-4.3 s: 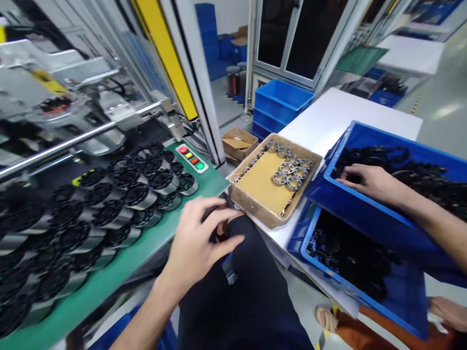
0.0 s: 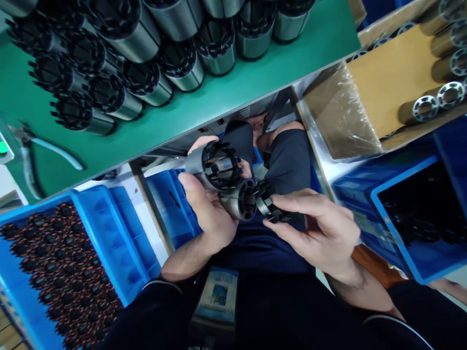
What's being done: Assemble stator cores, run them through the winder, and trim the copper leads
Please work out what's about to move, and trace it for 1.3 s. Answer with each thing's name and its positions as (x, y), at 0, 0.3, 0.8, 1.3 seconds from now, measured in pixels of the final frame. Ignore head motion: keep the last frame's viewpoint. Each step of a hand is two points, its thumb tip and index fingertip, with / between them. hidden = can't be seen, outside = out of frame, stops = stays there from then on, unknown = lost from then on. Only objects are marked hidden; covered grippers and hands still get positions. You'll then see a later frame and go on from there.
silver cylindrical stator core: (202, 163) (201, 164) (200, 172) (217, 173)
silver cylindrical stator core: (235, 201) (234, 201) (233, 207) (239, 213)
black plastic toothed end cap: (223, 165) (221, 165) (223, 173) (239, 173)
black plastic toothed end cap: (268, 202) (267, 202) (256, 206) (256, 212)
left hand: (176, 159)/(221, 161) (169, 161)/(223, 145) (157, 168)/(225, 153) (196, 163)/(238, 147)
right hand: (266, 222)/(271, 203) (258, 221)/(262, 212) (249, 235)/(259, 212) (251, 237)/(259, 208)

